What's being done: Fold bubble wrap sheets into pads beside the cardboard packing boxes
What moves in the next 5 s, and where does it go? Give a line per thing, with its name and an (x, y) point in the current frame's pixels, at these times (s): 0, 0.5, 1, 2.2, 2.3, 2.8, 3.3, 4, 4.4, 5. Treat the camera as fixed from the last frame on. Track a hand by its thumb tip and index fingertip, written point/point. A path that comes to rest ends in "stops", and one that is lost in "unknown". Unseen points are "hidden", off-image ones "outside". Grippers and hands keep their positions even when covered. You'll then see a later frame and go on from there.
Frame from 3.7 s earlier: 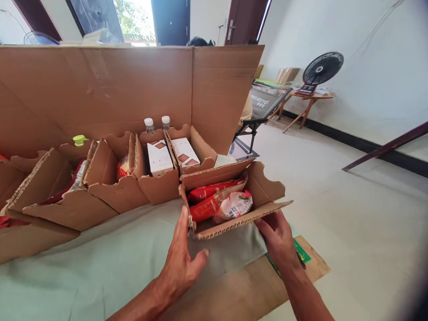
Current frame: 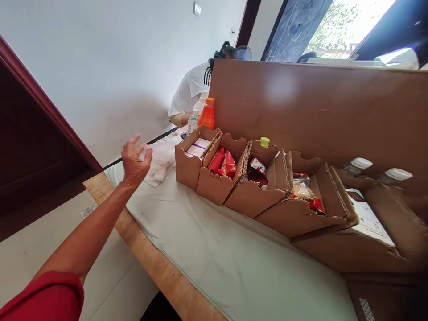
bubble wrap sheet: hidden outside (234, 304) (244, 276) (243, 272) outside outside (272, 291) (277, 291) (270, 299)
left hand: (150, 151)/(151, 149) outside (192, 217)/(193, 210) (201, 239)/(199, 223) (200, 237)/(194, 223) (252, 235)/(257, 232) outside (258, 286)/(248, 256) (261, 292)/(268, 262) outside

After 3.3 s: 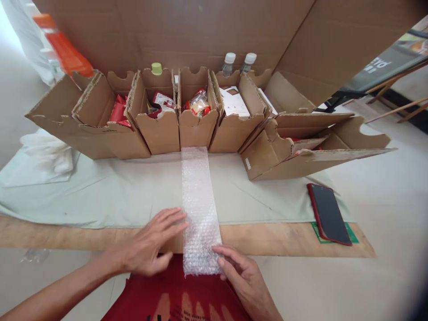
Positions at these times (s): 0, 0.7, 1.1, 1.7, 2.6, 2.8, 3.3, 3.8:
bubble wrap sheet: (199, 211) (194, 187) (199, 184) (195, 192) (197, 196) (195, 194) (193, 196) (208, 216)
left hand: (167, 249)/(191, 226) (179, 190)/(177, 177) (191, 193)/(192, 172) (184, 217)/(194, 206) (184, 199)/(188, 188) (186, 212)/(192, 198) (184, 194)/(183, 181) (203, 212)/(200, 211)
right hand: (219, 257)/(211, 252) (212, 226)/(215, 205) (217, 227)/(209, 212) (213, 213)/(206, 210) (209, 213)/(202, 201) (206, 210)/(199, 202) (204, 203)/(199, 193) (236, 231)/(225, 197)

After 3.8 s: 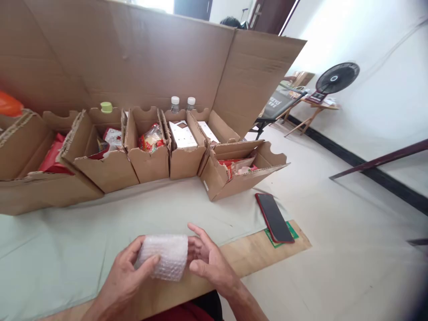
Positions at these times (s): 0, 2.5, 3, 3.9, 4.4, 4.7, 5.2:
cardboard box with red and pink snack packets: (239, 171) (191, 185) (214, 207) (270, 167) (251, 137) (244, 135) (244, 135)
bubble wrap sheet: (165, 256) (163, 198) (191, 224) hidden hidden hidden hidden
cardboard box with white carton: (214, 131) (214, 131) (214, 131) (214, 131) (214, 131) (214, 131) (218, 144)
left hand: (159, 252)/(158, 250) (169, 218)/(158, 194) unknown
right hand: (189, 267)/(183, 225) (222, 204)/(220, 191) (258, 209)/(244, 191) (255, 191)/(257, 183) (247, 163)/(244, 155) (253, 161)/(253, 155) (227, 157)/(220, 157)

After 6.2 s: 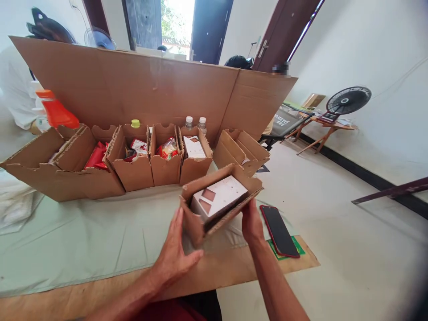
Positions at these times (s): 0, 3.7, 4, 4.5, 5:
cardboard box with white carton: (219, 203) (204, 181) stops
bubble wrap sheet: hidden (11, 221) (129, 243) (182, 266) (173, 239)
left hand: (196, 245)/(179, 207) outside/(2, 212) (77, 242)/(89, 230) (146, 253)/(162, 239) (117, 238)/(127, 231)

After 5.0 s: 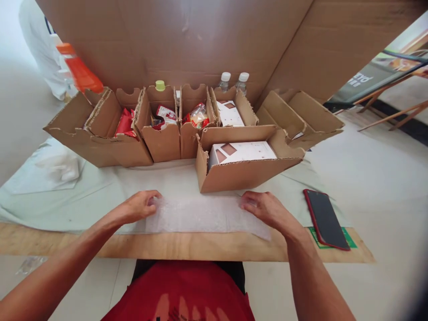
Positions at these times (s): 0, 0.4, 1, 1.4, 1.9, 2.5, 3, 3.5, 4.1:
bubble wrap sheet: (204, 215) (213, 212) (213, 214) (212, 226) (186, 226) (174, 197) (170, 200) (169, 203) (172, 206)
left hand: (152, 207)/(160, 202) (179, 223)/(188, 206) (169, 215)/(168, 202) (153, 207)/(153, 204) (161, 214)/(176, 194) (168, 212)/(164, 189) (164, 226)/(168, 213) (162, 228)/(163, 213) (162, 218)/(164, 204)
right hand: (244, 203)/(245, 204) (201, 219)/(194, 212) (260, 205)/(261, 199) (251, 226)/(250, 215) (208, 251)/(203, 244) (197, 225)/(188, 215) (187, 220)/(179, 217) (184, 220)/(176, 219) (184, 217)/(177, 210)

